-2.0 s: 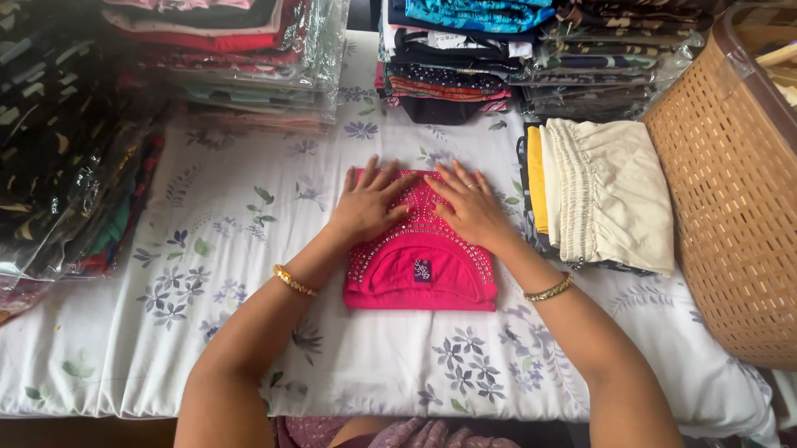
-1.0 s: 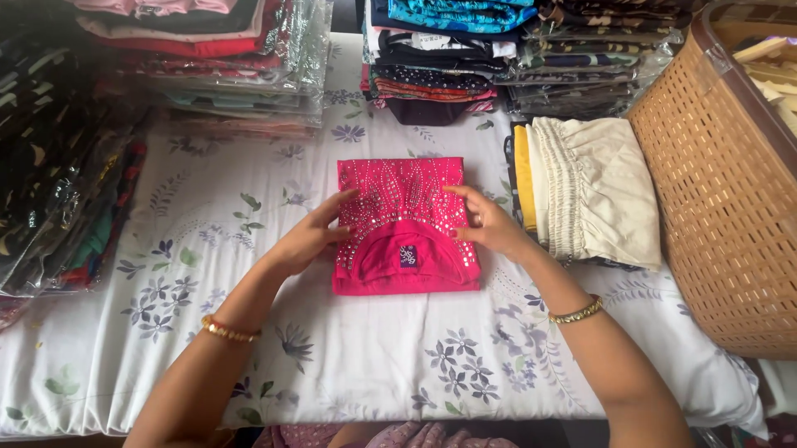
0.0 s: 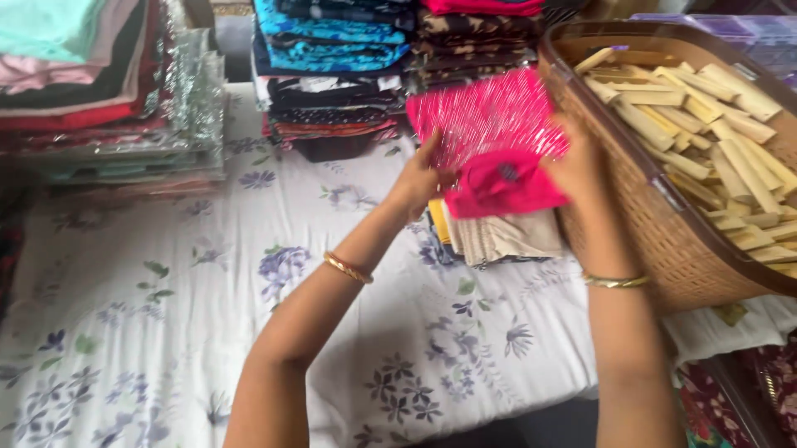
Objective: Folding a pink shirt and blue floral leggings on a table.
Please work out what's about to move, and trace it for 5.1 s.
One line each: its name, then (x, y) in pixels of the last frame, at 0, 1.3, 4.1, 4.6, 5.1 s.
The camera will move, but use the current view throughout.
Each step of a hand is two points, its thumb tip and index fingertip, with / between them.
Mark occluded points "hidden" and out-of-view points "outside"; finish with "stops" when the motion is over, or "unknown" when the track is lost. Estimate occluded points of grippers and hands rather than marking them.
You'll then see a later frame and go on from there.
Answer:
pink studded shirt: (491, 141) (487, 175) stops
left hand: (453, 179)/(439, 134) (497, 126)/(513, 114) unknown
right hand: (544, 159)/(551, 118) (480, 193)/(494, 161) (268, 278)/(248, 252) (272, 279)/(247, 255) (279, 292)/(255, 270)

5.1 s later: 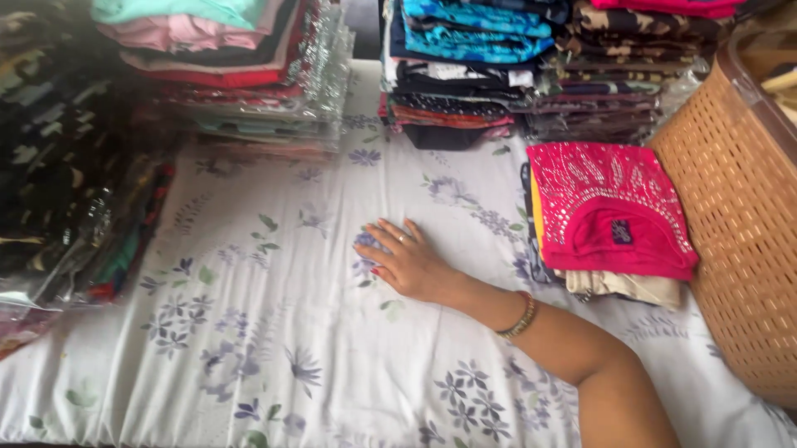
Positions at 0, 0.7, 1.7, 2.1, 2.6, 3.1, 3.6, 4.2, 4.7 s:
turquoise floral leggings: hidden (361, 283) (373, 220) (382, 188) (425, 200) (446, 192) (453, 187) (418, 213) (405, 226)
right hand: (378, 273)/(361, 247) (390, 275)/(386, 235) (424, 254)/(391, 238) (544, 124)/(552, 112) outside outside outside (722, 128)/(713, 119) (625, 198)/(613, 188)

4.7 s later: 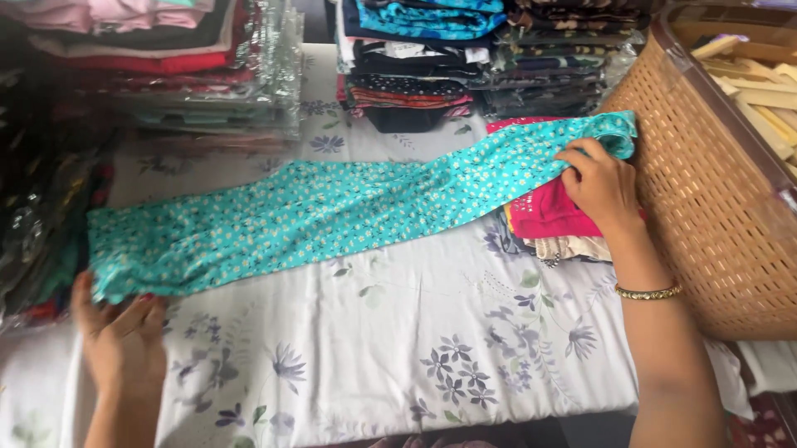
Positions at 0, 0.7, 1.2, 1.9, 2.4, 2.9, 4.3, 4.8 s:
turquoise floral leggings: (371, 204) (363, 155) (350, 107) (386, 214) (396, 208) (393, 208) (384, 204) (384, 205)
left hand: (146, 301)/(90, 274) (18, 187)/(8, 164) (56, 171)/(16, 125) (218, 238)/(219, 208) (320, 168)/(324, 157) (322, 158)/(317, 148) (237, 217)/(218, 178) (167, 278)/(134, 236)
right hand: (570, 166)/(559, 157) (701, 57)/(701, 51) (669, 103)/(663, 84) (610, 129)/(627, 117) (659, 162)/(642, 157) (496, 145)/(487, 142) (613, 142)/(620, 131) (614, 171)/(647, 146)

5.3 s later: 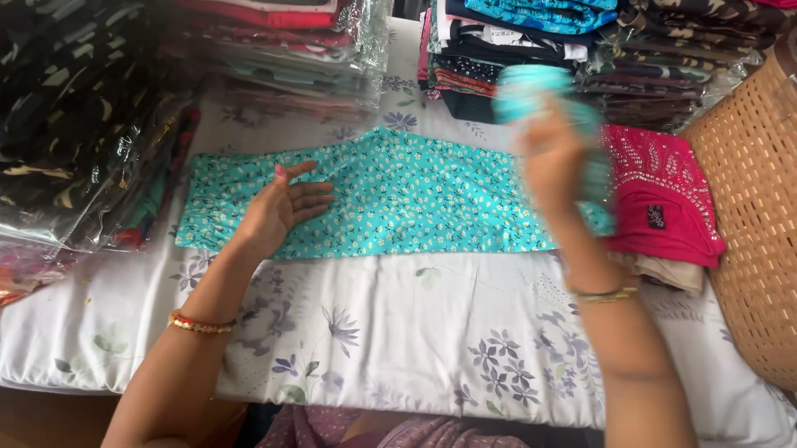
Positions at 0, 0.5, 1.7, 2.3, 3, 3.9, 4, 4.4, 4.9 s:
turquoise floral leggings: (411, 197) (371, 200) (408, 210) (381, 209) (379, 209) (418, 214) (417, 213) (405, 215) (397, 249)
left hand: (279, 167)/(312, 164) (260, 198)/(268, 149) (393, 198)/(405, 164) (522, 179)/(517, 165) (526, 178)/(518, 161) (288, 208)/(261, 161) (280, 213)/(249, 164) (284, 223)/(252, 171) (280, 229)/(282, 197)
right hand: (527, 138)/(535, 97) (493, 164)/(493, 141) (546, 251)/(541, 242) (541, 253)/(543, 248) (540, 270)/(537, 253) (521, 279)/(492, 245) (530, 273)/(495, 242) (551, 254)/(522, 233) (503, 302)/(487, 261)

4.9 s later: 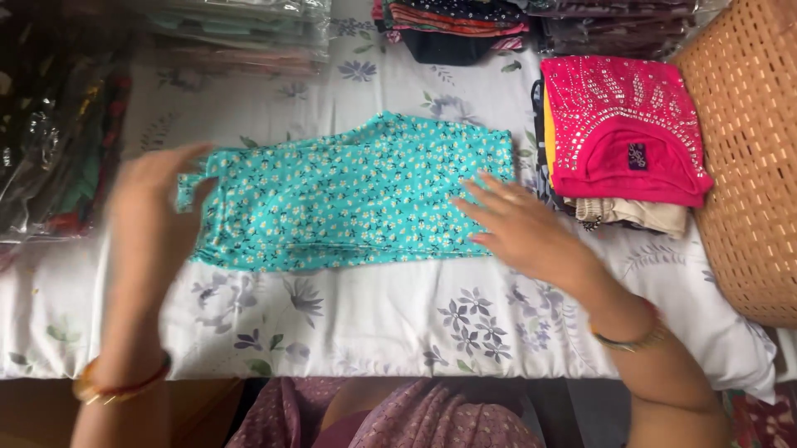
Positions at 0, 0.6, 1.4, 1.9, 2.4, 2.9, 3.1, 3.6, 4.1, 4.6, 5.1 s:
turquoise floral leggings: (349, 199) (349, 199) (332, 204) (325, 198) (321, 203) (353, 206) (347, 205) (345, 200) (319, 169) (317, 177) (317, 177)
left hand: (219, 187)/(213, 152) (311, 201)/(310, 173) (504, 147)/(488, 136) (508, 140)/(510, 117) (499, 141)/(520, 111) (341, 161)/(344, 118) (193, 165)/(167, 124) (201, 184)/(176, 152) (173, 169)/(142, 122) (423, 195)/(440, 168) (470, 172)/(479, 134)
right hand: (470, 245)/(452, 205) (491, 209)/(486, 184) (512, 257)/(505, 245) (509, 247)/(504, 237) (513, 242)/(506, 233) (518, 239)/(510, 226) (487, 203)/(486, 175) (482, 161)/(489, 132) (415, 196)/(413, 154) (457, 241)/(468, 185) (461, 238)/(472, 184)

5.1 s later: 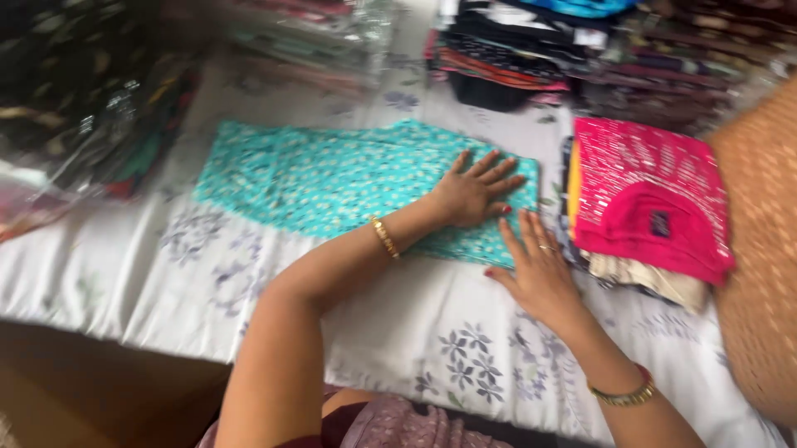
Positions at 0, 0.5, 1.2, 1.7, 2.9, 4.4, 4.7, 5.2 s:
turquoise floral leggings: (361, 184) (361, 184) (313, 183) (262, 153) (275, 177) (294, 173) (279, 175) (283, 178)
left hand: (504, 208)/(518, 174) (291, 172)/(274, 132) (193, 106)/(236, 104) (212, 152)/(190, 95) (350, 232)/(351, 231) (281, 166)/(283, 142) (225, 159)/(188, 138) (226, 161)/(226, 157)
right hand: (487, 270)/(505, 219) (490, 260)/(504, 213) (385, 149)/(385, 82) (289, 240)/(257, 188) (372, 122)/(368, 115) (360, 118)/(370, 109) (359, 133)/(366, 103) (439, 181)/(442, 145)

